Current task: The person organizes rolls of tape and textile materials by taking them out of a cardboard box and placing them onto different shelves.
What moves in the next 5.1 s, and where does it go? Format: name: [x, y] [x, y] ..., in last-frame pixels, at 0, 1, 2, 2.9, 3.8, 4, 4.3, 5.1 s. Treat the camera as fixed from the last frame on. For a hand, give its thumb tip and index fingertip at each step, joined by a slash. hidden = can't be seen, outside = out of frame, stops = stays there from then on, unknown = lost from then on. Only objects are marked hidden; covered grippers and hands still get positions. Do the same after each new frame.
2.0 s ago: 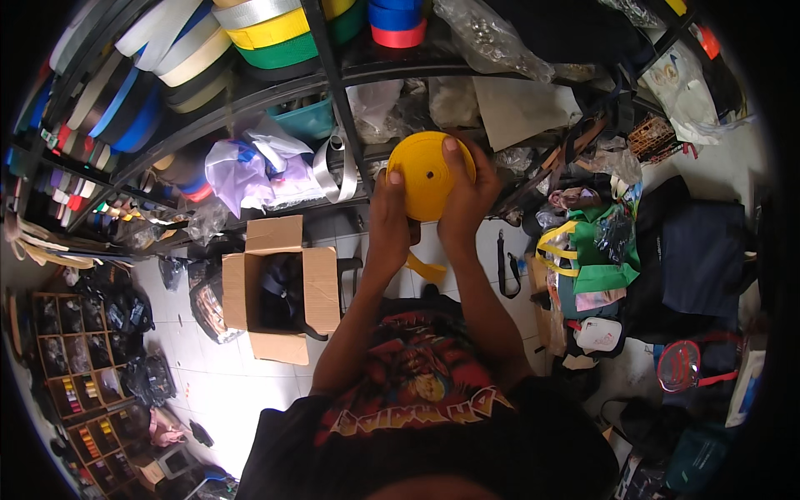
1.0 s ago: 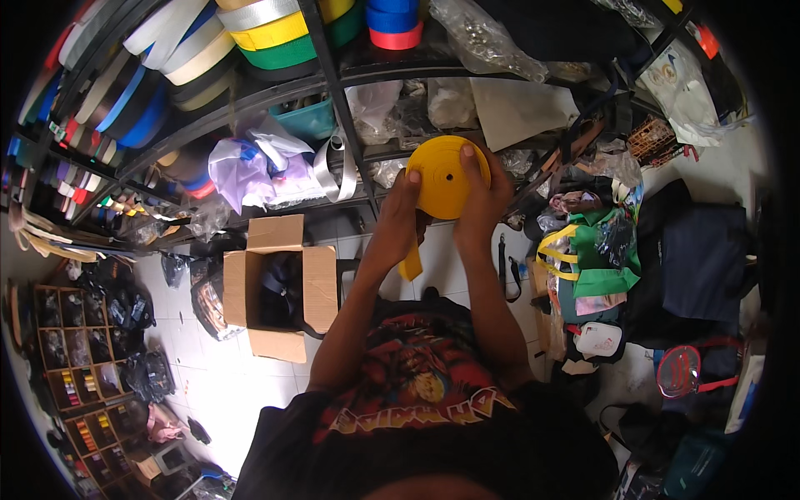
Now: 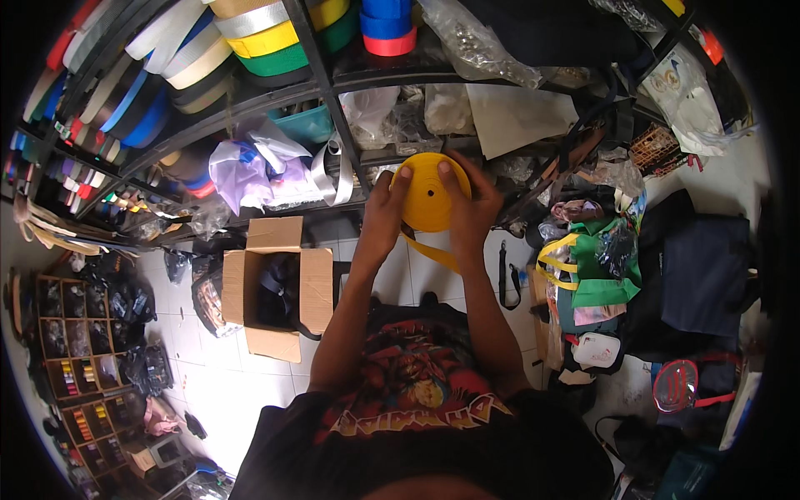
yellow webbing roll: [430, 192] [422, 207] [404, 180] hidden hidden hidden hidden hidden
left hand: [399, 167]/[413, 183] [390, 185]/[401, 193] [387, 186]/[361, 157] unknown
right hand: [446, 164]/[449, 154] [429, 176]/[425, 162] [458, 170]/[445, 154] unknown

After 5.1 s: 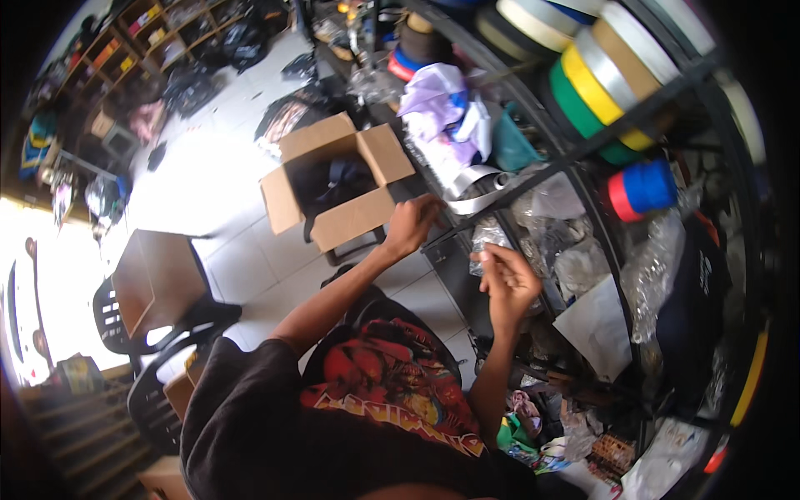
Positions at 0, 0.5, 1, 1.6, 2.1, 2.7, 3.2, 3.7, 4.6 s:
navy blue webbing roll: hidden hidden hidden [334, 212] [321, 179] [306, 178] [301, 146] [298, 145] [340, 133]
left hand: [436, 208]/[441, 208] [327, 226]/[329, 226] [317, 205]/[314, 190] [330, 196]/[317, 179] [326, 190]/[308, 173] [305, 193]/[304, 167] [302, 173]/[300, 128] [288, 164]/[291, 129] [301, 149]/[344, 107]
right hand: [484, 254]/[486, 246] [398, 279]/[399, 276] [392, 387]/[397, 381] [387, 346]/[391, 343] [384, 357]/[387, 354] [341, 247]/[355, 240] [288, 148]/[320, 128] [304, 146]/[327, 132] [333, 144]/[375, 133]

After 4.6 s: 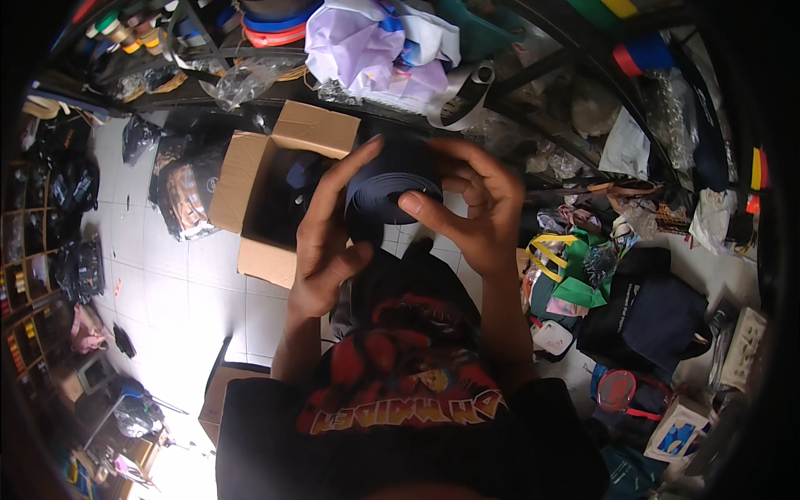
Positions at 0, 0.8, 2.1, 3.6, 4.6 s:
navy blue webbing roll: [394, 184] [616, 315] [596, 256] [662, 242] [654, 244]
left hand: [366, 247]/[370, 147] [604, 325]/[628, 288] [590, 258]/[595, 218] [657, 244]/[661, 201] [652, 258]/[652, 210]
right hand: [401, 205]/[423, 145] [604, 324]/[627, 290] [610, 257]/[613, 229] [674, 244]/[680, 227] [669, 248]/[669, 222]

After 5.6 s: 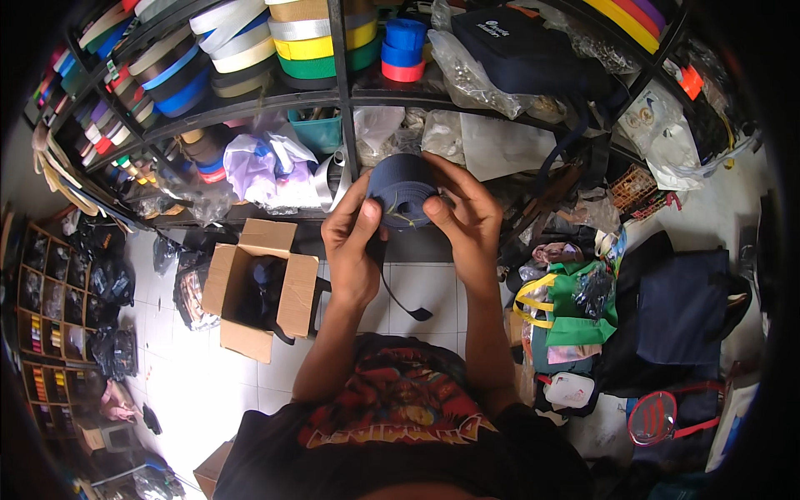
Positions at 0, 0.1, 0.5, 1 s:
navy blue webbing roll: [402, 192] [398, 191] [370, 179] [363, 187]
left hand: [371, 200]/[375, 170] [369, 200]/[370, 168] [344, 196]/[341, 154] [344, 194]/[343, 158]
right hand: [420, 201]/[431, 153] [415, 202]/[424, 154] [382, 200]/[408, 150] [378, 184]/[390, 156]

